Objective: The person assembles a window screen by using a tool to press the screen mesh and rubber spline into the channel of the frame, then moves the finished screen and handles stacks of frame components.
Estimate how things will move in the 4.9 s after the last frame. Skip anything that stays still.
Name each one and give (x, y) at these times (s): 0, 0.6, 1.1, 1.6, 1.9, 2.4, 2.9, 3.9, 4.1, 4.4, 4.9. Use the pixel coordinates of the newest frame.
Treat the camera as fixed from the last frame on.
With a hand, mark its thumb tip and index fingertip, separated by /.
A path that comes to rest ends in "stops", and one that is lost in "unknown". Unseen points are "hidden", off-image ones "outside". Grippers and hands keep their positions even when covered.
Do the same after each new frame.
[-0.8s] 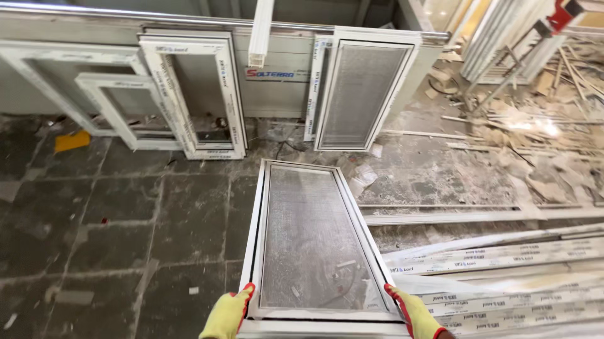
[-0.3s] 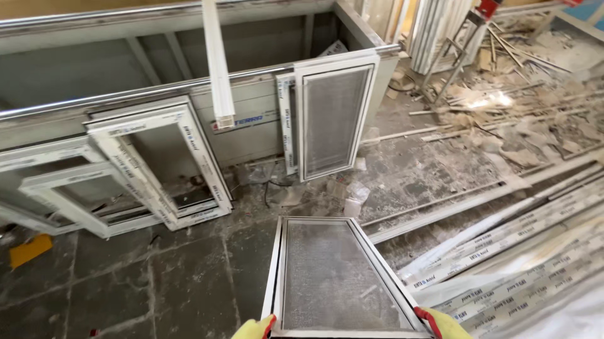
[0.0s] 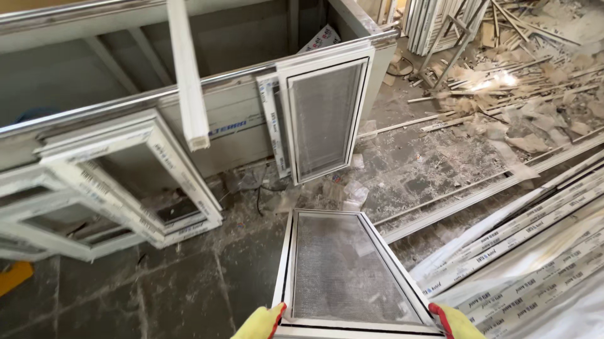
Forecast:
white-framed mesh window screen: (343, 267) (340, 254) (349, 266) (343, 239) (341, 218) (357, 219) (363, 218) (346, 226) (354, 227) (358, 234) (352, 235)
left hand: (282, 300)/(270, 324) (283, 278)/(286, 295) (289, 314)/(288, 303) (277, 256)/(284, 269) (302, 278)/(300, 288) (352, 228)/(332, 189) (352, 221)/(333, 186) (339, 237)/(314, 204) (347, 237)/(320, 202) (345, 244)/(322, 207) (319, 219)/(361, 211)
right hand: (424, 284)/(421, 290) (404, 240)/(408, 254) (405, 239)/(407, 252) (407, 190)/(407, 202) (391, 183)/(392, 182) (386, 202)/(403, 178) (397, 194)/(392, 171) (370, 228)/(366, 190) (379, 226)/(372, 188) (385, 227)/(382, 185) (497, 242)/(447, 220)

